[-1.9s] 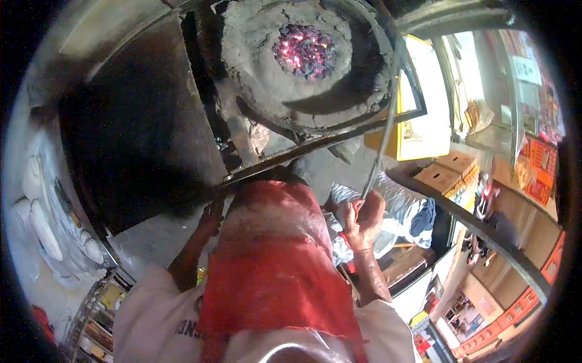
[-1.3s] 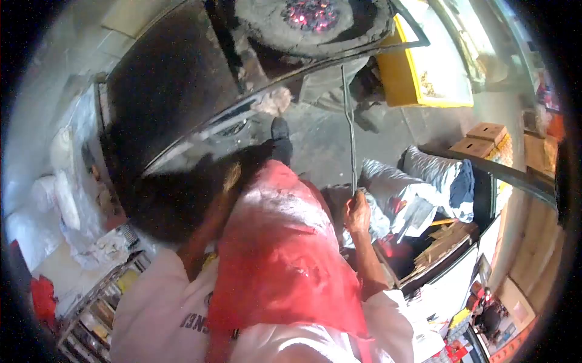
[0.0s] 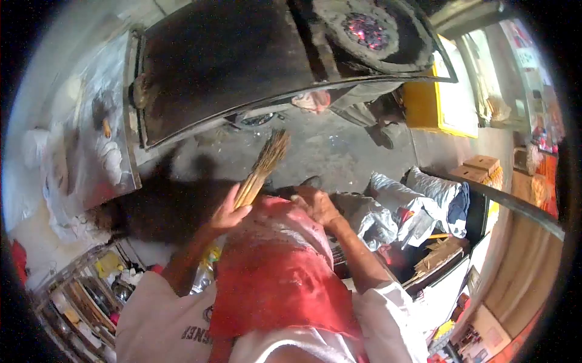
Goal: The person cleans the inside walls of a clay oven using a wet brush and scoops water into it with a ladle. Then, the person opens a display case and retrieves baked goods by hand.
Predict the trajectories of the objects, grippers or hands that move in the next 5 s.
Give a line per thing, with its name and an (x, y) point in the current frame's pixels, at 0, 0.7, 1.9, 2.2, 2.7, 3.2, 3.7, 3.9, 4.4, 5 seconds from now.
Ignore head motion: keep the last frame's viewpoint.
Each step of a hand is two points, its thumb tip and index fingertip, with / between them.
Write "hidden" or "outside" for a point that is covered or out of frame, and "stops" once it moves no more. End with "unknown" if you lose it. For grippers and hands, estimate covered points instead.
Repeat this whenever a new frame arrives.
bamboo bristle brush: (262, 169) (410, 164) (396, 45) (401, 35) (431, 48) (451, 63) (428, 54) (414, 36) (371, 34) (402, 45)
left hand: (247, 209)/(240, 186) (411, 178)/(420, 150) outside (312, 145)/(306, 142) (308, 189)/(312, 186) (325, 174)/(323, 175) (333, 166)/(330, 165) (329, 167)/(326, 165) (322, 199)/(320, 197) (327, 183)/(323, 180)
right hand: (294, 200)/(297, 190) (405, 189)/(400, 185) (395, 46)/(394, 41) (404, 36)/(400, 32) (436, 41)/(433, 40) (452, 63)/(452, 55) (428, 61)/(428, 49) (414, 41)/(411, 35) (377, 47)/(375, 38) (405, 39)/(402, 35)

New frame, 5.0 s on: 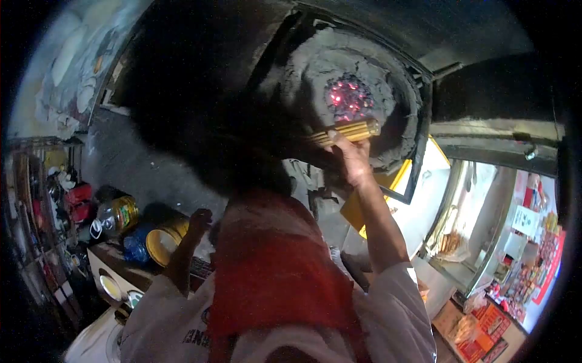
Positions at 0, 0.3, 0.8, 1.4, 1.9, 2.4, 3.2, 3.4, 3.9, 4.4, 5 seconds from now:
bamboo bristle brush: (335, 135) (337, 87) (377, 171) (392, 149) (355, 131) (338, 37) (309, 42) (353, 36) (328, 41) (333, 33) (331, 45)
left hand: (208, 215)/(209, 210) (194, 212)/(196, 208) (186, 181)/(189, 177) (198, 177)/(200, 178) (197, 181)/(199, 180) (183, 188)/(183, 181) (183, 174)/(184, 170) (183, 184)/(183, 184) (174, 197)/(178, 188) (178, 190)/(181, 182) (187, 187)/(188, 185)
right hand: (339, 130)/(347, 123) (331, 89)/(339, 84) (380, 176)/(389, 173) (388, 153)/(390, 150) (350, 137)/(355, 128) (333, 47)/(345, 44) (316, 51)/(324, 48) (349, 39)/(358, 37) (328, 48)/(337, 40) (323, 42)/(337, 29) (329, 57)/(334, 55)

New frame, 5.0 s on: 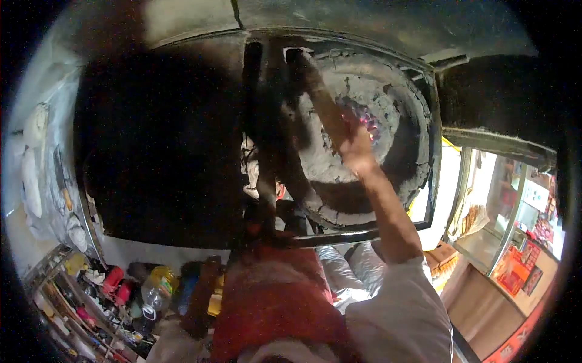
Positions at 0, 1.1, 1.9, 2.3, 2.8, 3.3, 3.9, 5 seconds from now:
bamboo bristle brush: (324, 102) (414, 146) (462, 142) (460, 106) (458, 208) (459, 233) (431, 251) (431, 127)
left hand: (222, 270)/(222, 266) (225, 267)/(222, 259) (238, 267)/(237, 262) (234, 268)/(232, 262) (238, 249)/(237, 246) (239, 240)/(238, 240) (240, 247)/(240, 247) (233, 261)/(233, 253)
right hand: (329, 127)/(332, 114) (411, 176)/(419, 162) (473, 151)/(474, 144) (461, 112)/(465, 111) (474, 217)/(472, 212) (466, 253)/(466, 245) (442, 272)/(445, 262) (435, 156)/(440, 140)

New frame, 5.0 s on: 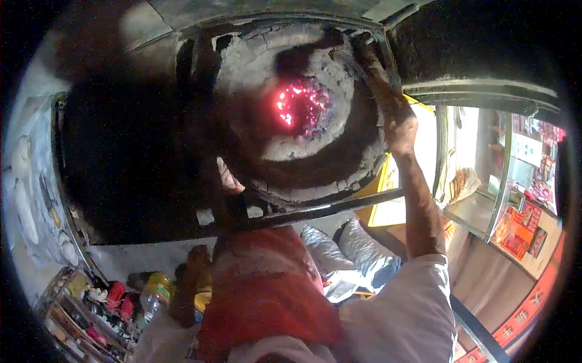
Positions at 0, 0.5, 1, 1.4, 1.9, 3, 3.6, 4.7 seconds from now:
bamboo bristle brush: (378, 80) (412, 42) (418, 42) (407, 42) (449, 93) (365, 118) (326, 150) (322, 147)
left hand: (208, 254)/(206, 247) (211, 270)/(207, 262) (213, 263)/(209, 256) (210, 260)/(205, 255) (206, 250)/(208, 245) (210, 259)/(207, 252) (204, 258)/(201, 253) (204, 256)/(205, 254)
right hand: (391, 112)/(393, 93) (432, 39)/(430, 37) (433, 48)/(436, 46) (421, 50)/(424, 54) (438, 107)/(459, 99) (370, 131)/(381, 138) (346, 167)/(345, 165) (338, 169)/(336, 163)

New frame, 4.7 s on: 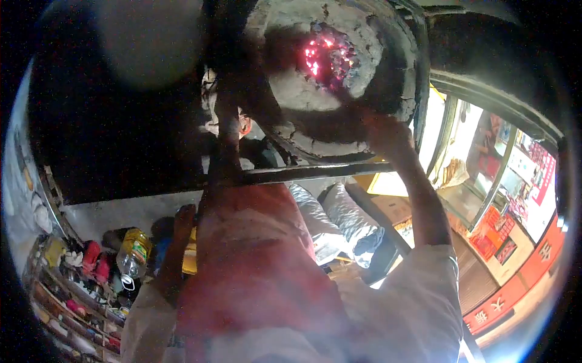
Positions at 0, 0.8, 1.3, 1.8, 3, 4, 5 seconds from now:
bamboo bristle brush: (353, 104) (354, 106) (326, 107) (313, 109) (352, 131) (321, 123) (341, 131)
left hand: (195, 211)/(194, 208) (193, 219)/(195, 207) (196, 216)/(193, 207) (199, 213)/(194, 204) (188, 211)/(186, 203) (180, 205)/(179, 199) (181, 198)/(181, 197)
right hand: (365, 130)/(364, 123) (374, 124)/(362, 113) (351, 135)/(348, 125) (330, 118)/(336, 113) (364, 148)/(362, 137) (320, 143)/(329, 131) (347, 151)/(347, 140)

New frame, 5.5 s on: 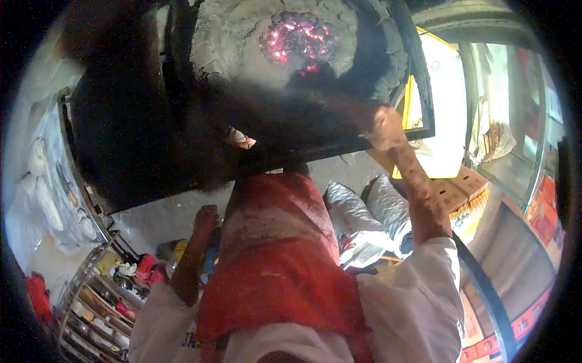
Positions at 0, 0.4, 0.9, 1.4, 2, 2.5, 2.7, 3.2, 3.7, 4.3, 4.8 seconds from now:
bamboo bristle brush: (344, 107) (351, 94) (306, 104) (298, 109) (375, 89) (351, 15) outside outside outside outside (354, 15)
left hand: (216, 214)/(214, 208) (221, 220)/(221, 213) (215, 222)/(213, 211) (203, 207)/(204, 203) (213, 218)/(210, 209) (214, 226)/(213, 220) (219, 228)/(222, 227) (219, 225)/(219, 222) (218, 223)/(219, 218) (219, 224)/(215, 214) (217, 219)/(213, 209)
right hand: (359, 127)/(366, 121) (371, 110)/(366, 96) (315, 118)/(313, 105) (319, 120)/(317, 111) (390, 95)/(384, 83) outside outside outside outside outside (376, 24)/(377, 17)

